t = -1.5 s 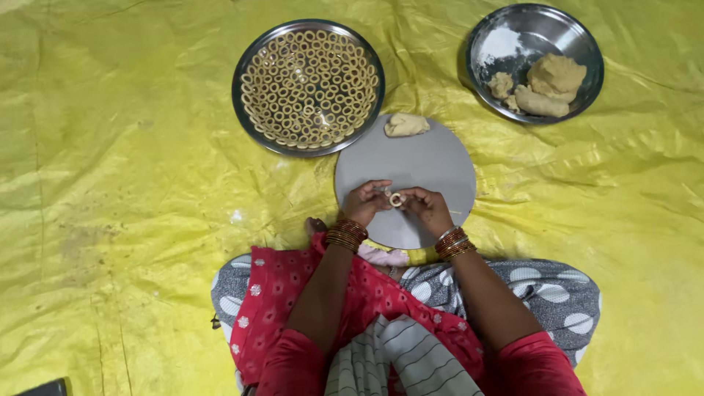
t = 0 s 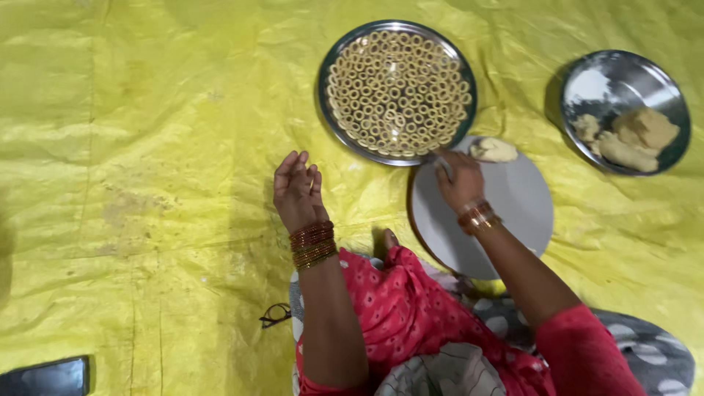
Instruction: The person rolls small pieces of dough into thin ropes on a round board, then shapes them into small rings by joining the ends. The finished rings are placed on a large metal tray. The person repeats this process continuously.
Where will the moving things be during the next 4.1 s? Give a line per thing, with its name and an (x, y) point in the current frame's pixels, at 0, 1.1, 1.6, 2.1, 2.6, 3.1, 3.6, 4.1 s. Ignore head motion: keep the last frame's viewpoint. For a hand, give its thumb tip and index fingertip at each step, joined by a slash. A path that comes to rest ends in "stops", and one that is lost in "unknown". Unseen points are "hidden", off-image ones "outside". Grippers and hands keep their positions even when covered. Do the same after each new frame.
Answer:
thin dough rope: hidden (471, 211) (473, 212) (469, 213) (472, 216) (473, 218) (472, 216) (470, 245)
left hand: (299, 167)/(293, 156) (473, 224)/(476, 211) (461, 212)/(469, 203) (466, 204)/(469, 194) (474, 212)/(482, 202) (477, 217)/(489, 204) (468, 213)/(473, 199) (465, 210)/(464, 193)
right hand: (438, 167)/(437, 150) (492, 217)/(487, 215) (503, 214)/(492, 201) (482, 225)/(475, 219) (482, 224)/(472, 217) (481, 225)/(472, 220) (489, 222)/(478, 216) (480, 224)/(478, 218)

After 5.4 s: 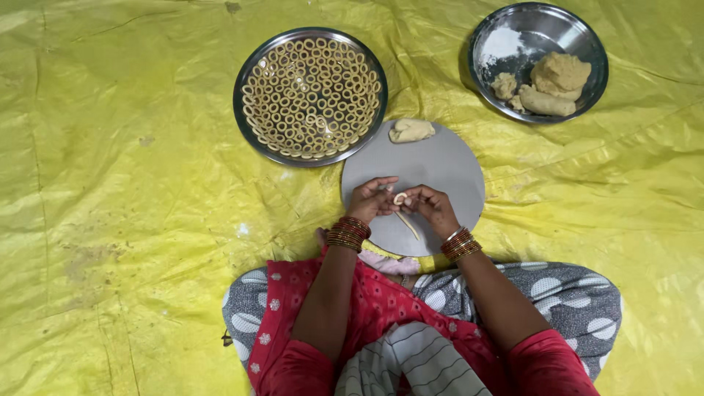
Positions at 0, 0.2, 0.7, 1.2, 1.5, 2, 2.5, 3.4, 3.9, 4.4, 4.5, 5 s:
thin dough rope: (408, 225) (408, 225) (408, 225) (408, 225) (408, 225) (408, 225) (408, 218) (406, 192) (396, 202) (405, 195) (405, 195) (402, 201)
small dough ring: (400, 199) (401, 200) (402, 200) (400, 198) (382, 168) hidden hidden hidden hidden hidden hidden hidden
left hand: (392, 189)/(397, 181) (395, 195)/(399, 183) (397, 194)/(398, 185) (391, 188)/(389, 175) (329, 160)/(325, 154) (321, 158)/(307, 153) (369, 171)/(367, 153) (394, 203)/(394, 191) (395, 192)/(396, 187) (401, 198)/(406, 180) (400, 197)/(408, 183) (396, 199)/(412, 184)
right hand: (410, 200)/(403, 196) (410, 200)/(404, 196) (412, 199)/(407, 196) (412, 200)/(408, 197) (394, 169)/(390, 167) (330, 141)/(332, 131) (396, 214)/(396, 201) (426, 199)/(420, 195) (403, 209)/(394, 205) (411, 199)/(401, 202) stops

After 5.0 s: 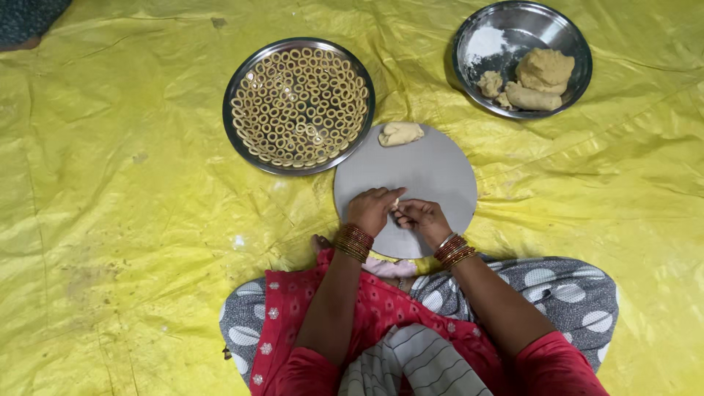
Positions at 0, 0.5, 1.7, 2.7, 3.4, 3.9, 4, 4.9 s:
small dough ring: hidden (386, 192) (396, 204) (396, 202) (343, 118) hidden hidden hidden
left hand: (389, 204)/(404, 188) (382, 197)/(385, 172) (391, 193)/(397, 186) (390, 197)/(390, 186) (342, 166)/(343, 163) (364, 181)/(365, 172) (370, 187)/(374, 178) (350, 197)/(344, 184)
right hand: (406, 206)/(396, 207) (410, 201)/(404, 200) (408, 205)/(399, 198) (405, 205)/(401, 201) (344, 122)/(339, 105) (425, 215)/(420, 202) (424, 219)/(422, 205) (385, 223)/(403, 183)

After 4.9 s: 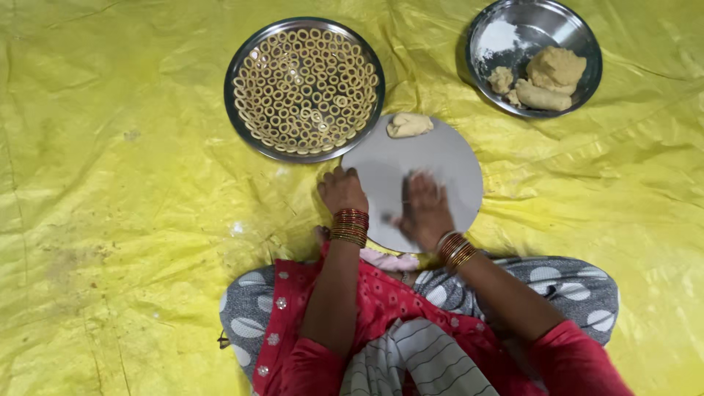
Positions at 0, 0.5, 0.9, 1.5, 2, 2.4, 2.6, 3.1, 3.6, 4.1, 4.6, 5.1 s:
thin dough rope: hidden hidden hidden hidden (410, 195) (413, 196) (414, 196) (417, 196) (414, 210) (412, 210) (421, 200) (417, 197)
left hand: (357, 190)/(351, 176) (352, 192)/(340, 168) (353, 193)/(342, 170) (351, 188)/(343, 166) (351, 190)/(343, 166) (351, 189)/(343, 167) (352, 191)/(343, 165) (349, 193)/(340, 164) (359, 205)/(342, 167) (390, 203)/(397, 187) (413, 211)/(411, 205) (411, 202)/(412, 185)
right hand: (392, 218)/(413, 178) (379, 228)/(405, 189) (385, 181)/(418, 155) (387, 194)/(425, 169) (383, 196)/(422, 170) (377, 228)/(411, 198) (387, 205)/(425, 180) (392, 211)/(431, 186) (443, 213)/(444, 196) (431, 218)/(430, 210) (434, 203)/(431, 199) (430, 203)/(423, 201)

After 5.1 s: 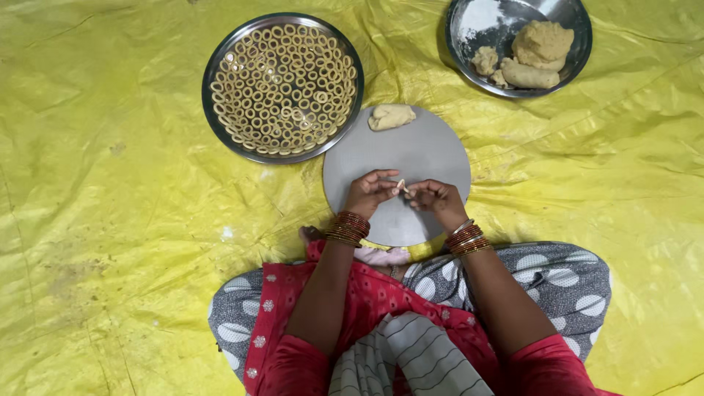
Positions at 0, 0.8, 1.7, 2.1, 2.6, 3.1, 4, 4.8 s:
left hand: (396, 192)/(398, 174) (402, 192)/(405, 171) (397, 183)/(382, 150) (397, 189)/(383, 155) (400, 193)/(384, 159) (392, 185)/(391, 164) (398, 197)/(397, 174) (348, 161)/(344, 155)
right hand: (417, 191)/(411, 189) (415, 190)/(408, 192) (414, 193)/(405, 177) (414, 186)/(408, 184) (413, 191)/(406, 186) (413, 191)/(407, 187) (413, 190)/(409, 188) (392, 131)/(385, 115)

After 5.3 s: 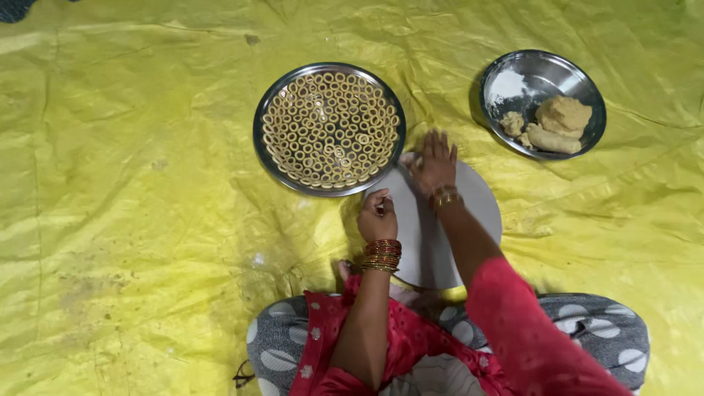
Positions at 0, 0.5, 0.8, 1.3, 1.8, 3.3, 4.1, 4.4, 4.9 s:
oblong lump of dough: (429, 162) (442, 208) (446, 227) (448, 234) (542, 214) (464, 183) (449, 228) (456, 211) (454, 201)
left hand: (388, 198)/(386, 193) (385, 206)/(385, 198) (383, 202)/(379, 197) (384, 199)/(374, 190) (386, 200)/(377, 194) (408, 256)/(383, 208) (396, 236)/(356, 196) stops
right hand: (407, 158)/(430, 130) (444, 222)/(448, 213) (418, 199)/(442, 163) (417, 240)/(422, 213) (578, 191)/(549, 192) (425, 155)/(470, 130) (420, 242)/(438, 216) (407, 185)/(433, 160) (408, 158)/(447, 138)

